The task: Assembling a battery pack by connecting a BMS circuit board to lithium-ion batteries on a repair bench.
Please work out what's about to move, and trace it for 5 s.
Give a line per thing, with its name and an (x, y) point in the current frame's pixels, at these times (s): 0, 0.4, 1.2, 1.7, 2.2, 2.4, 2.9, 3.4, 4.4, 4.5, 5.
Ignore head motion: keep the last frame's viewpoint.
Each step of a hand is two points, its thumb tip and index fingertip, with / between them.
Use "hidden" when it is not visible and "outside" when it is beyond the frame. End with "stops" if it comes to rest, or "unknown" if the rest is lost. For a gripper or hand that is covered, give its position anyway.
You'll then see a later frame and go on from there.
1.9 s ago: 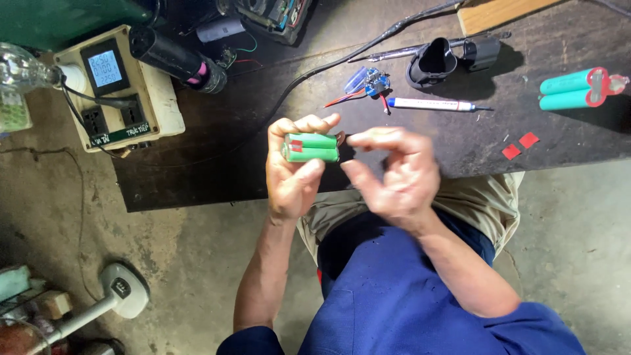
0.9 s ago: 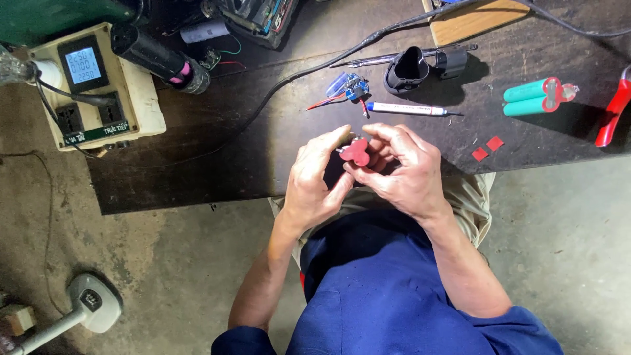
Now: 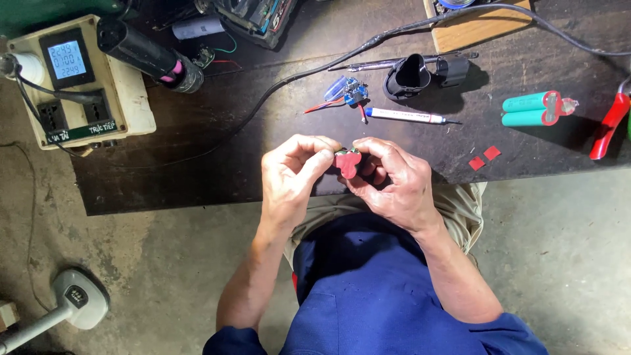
blue BMS circuit board with wires: (355, 93) (355, 93) (355, 92) (349, 86) (317, 162) (335, 174) (347, 188) (369, 190) (366, 190) (365, 189) (362, 185)
left hand: (330, 152)/(333, 151) (339, 150)/(339, 156) (351, 105)/(350, 82) (345, 102)/(340, 78) (322, 176)/(306, 156) (337, 186)/(318, 168) (350, 202)/(336, 184) (370, 205)/(359, 185) (364, 207)/(356, 183) (363, 206)/(354, 183) (359, 201)/(350, 181)
right hand: (348, 170)/(358, 151) (347, 170)/(357, 148) (359, 176)/(369, 146) (355, 176)/(369, 141) (351, 181)/(368, 142) (354, 182)/(369, 142) (354, 180)/(365, 142) (353, 178)/(363, 150) (359, 167)/(364, 156) (359, 166)/(365, 156) (360, 165)/(366, 151)

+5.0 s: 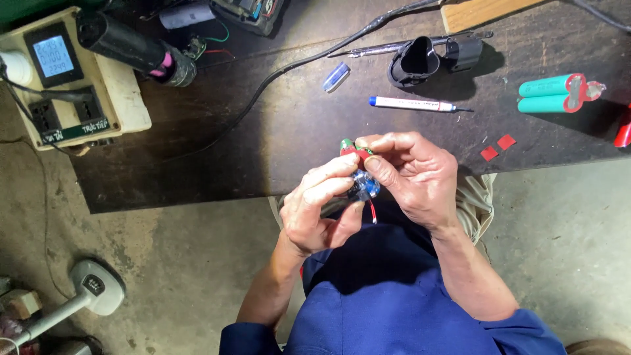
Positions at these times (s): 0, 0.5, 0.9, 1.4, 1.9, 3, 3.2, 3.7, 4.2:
green three-cell battery pack with red end insulator: (354, 153) (355, 153) (357, 150) (358, 146) (351, 145) (329, 147) (331, 146) (334, 151) (307, 154)
blue BMS circuit board with wires: (364, 185) (357, 173) (361, 163) (360, 158) (357, 161) (344, 164) (346, 162) (356, 162) (360, 158)
left hand: (361, 203)/(352, 181) (358, 188)/(345, 171) (361, 179)/(347, 162) (360, 174)/(349, 158) (358, 172)/(346, 158) (327, 172)/(314, 158) (327, 180)/(320, 153) (323, 172)/(318, 165) (320, 174)/(314, 164)
right hand: (363, 162)/(368, 147) (363, 166)/(365, 145) (360, 171)/(364, 143) (369, 169)/(368, 144) (364, 168)/(361, 149) (353, 184)/(373, 157) (349, 182)/(368, 156) (351, 177)/(368, 155) (363, 169)/(369, 151)

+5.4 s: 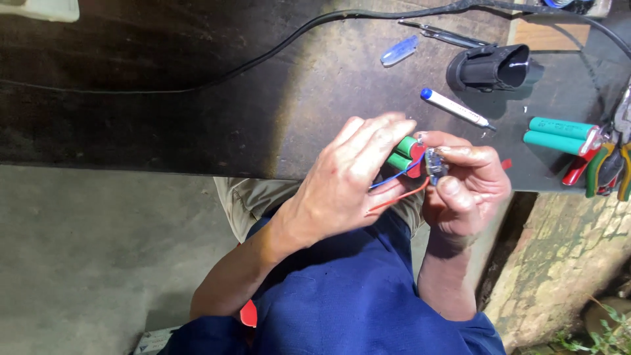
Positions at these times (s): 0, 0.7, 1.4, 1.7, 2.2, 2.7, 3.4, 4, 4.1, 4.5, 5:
green three-cell battery pack with red end insulator: (403, 156) (378, 159) (342, 152) (319, 133) (314, 129) (314, 129) (314, 129) (314, 129) (315, 128) (334, 147) (330, 132)
blue BMS circuit board with wires: (434, 167) (413, 172) (408, 167) (402, 156) (399, 158) (413, 179) (406, 170) (406, 141) (410, 129) (414, 134) (433, 131)
left hand: (416, 179)/(411, 124) (409, 177)/(406, 143) (383, 160)/(364, 147) (357, 145)/(357, 106) (356, 165)/(339, 132) (411, 175)/(419, 162) (387, 157)/(395, 155) (344, 161)/(319, 111) (339, 142)/(332, 115) (315, 152)/(342, 130) (344, 148)/(351, 117)
right hand: (447, 182)/(446, 155) (386, 200)/(420, 151) (389, 187)/(405, 147) (388, 172)/(411, 134) (382, 168)/(411, 136) (389, 193)/(406, 157) (386, 186)/(402, 152) (396, 162)/(408, 117) (399, 152)/(411, 108) (403, 159)/(408, 109) (428, 156)/(423, 106)

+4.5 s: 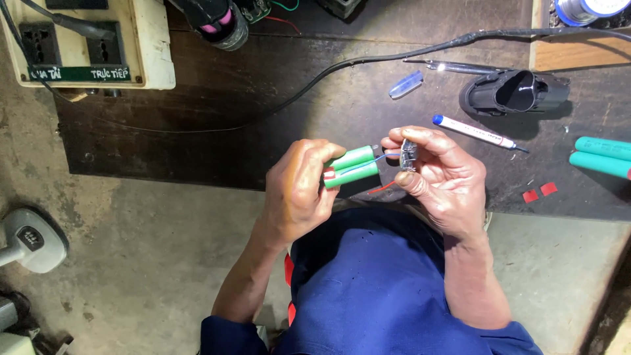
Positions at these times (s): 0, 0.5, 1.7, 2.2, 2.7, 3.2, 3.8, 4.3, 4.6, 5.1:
green three-cell battery pack with red end insulator: (350, 167) (347, 153) (356, 145) (382, 158) (388, 161) stops
blue BMS circuit board with wires: (408, 155) (423, 152) (402, 148) (440, 164) (407, 176) (401, 174) stops
left hand: (321, 170)/(339, 153) (346, 167)/(347, 142) (359, 174)/(363, 114) (400, 180)/(402, 146) (406, 192)/(400, 152) (364, 158)/(386, 150) (375, 144)/(393, 145) (370, 142)/(392, 144) (374, 143)/(394, 144) (391, 164)/(401, 147)
right hand: (397, 177)/(405, 133) (416, 175)/(417, 130) (389, 166)/(404, 127) (422, 185)/(440, 142) (390, 193)/(422, 155) (383, 187)/(414, 155) (399, 195)/(427, 152) (408, 188)/(433, 167) (401, 187)/(433, 172) (408, 181)/(429, 175)

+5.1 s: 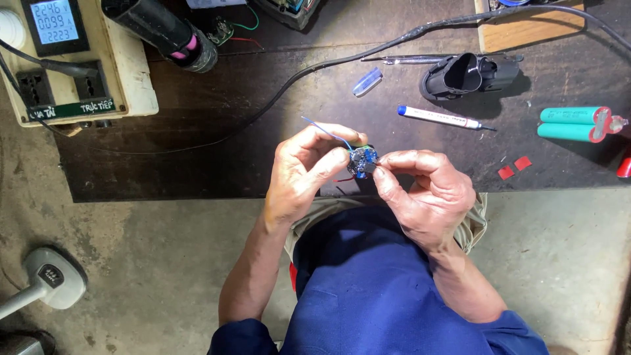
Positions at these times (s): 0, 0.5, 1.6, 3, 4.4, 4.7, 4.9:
green three-cell battery pack with red end insulator: (361, 156) (363, 157) (355, 154) (363, 147) (376, 145) (373, 146) (370, 146)
left hand: (350, 152)/(359, 136) (356, 149)/(358, 139) (328, 162)/(301, 125) (362, 188)/(352, 146) (367, 175)/(358, 141) stops
right hand: (376, 169)/(394, 160) (376, 168)/(392, 161) (357, 173)/(380, 149) (363, 172)/(382, 154) (386, 159)/(389, 152) (384, 161)/(386, 154) (379, 162)/(382, 155)

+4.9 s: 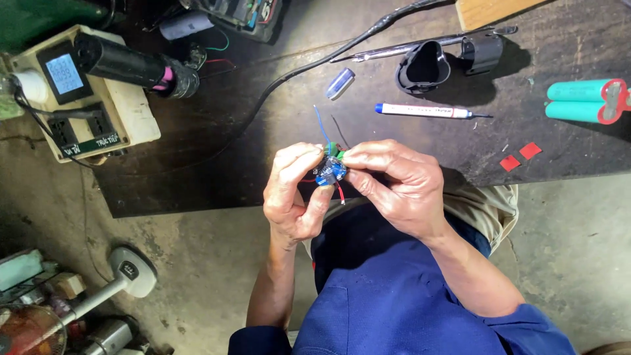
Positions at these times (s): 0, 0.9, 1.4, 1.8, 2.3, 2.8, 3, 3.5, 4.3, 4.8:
green three-cell battery pack with red end insulator: (333, 156) (328, 160) (327, 164) (325, 172) (318, 176) (319, 176) (321, 176) (328, 172) (322, 167) (314, 164)
left hand: (331, 187)/(318, 153) (323, 186)/(312, 151) (324, 191)/(313, 157) (322, 193)/(313, 159) (320, 193)/(311, 161) (320, 193)/(311, 161) (321, 194)/(312, 160) (326, 193)/(312, 159) (330, 196)/(302, 157) (316, 196)/(293, 166)
right hand: (346, 171)/(347, 163) (342, 171)/(342, 161) (347, 175)/(345, 163) (346, 172)/(347, 165) (343, 167)/(344, 169) (345, 162)/(344, 170) (347, 163)/(346, 173) (343, 177)/(338, 161) (337, 182)/(334, 162) (344, 180)/(344, 158)

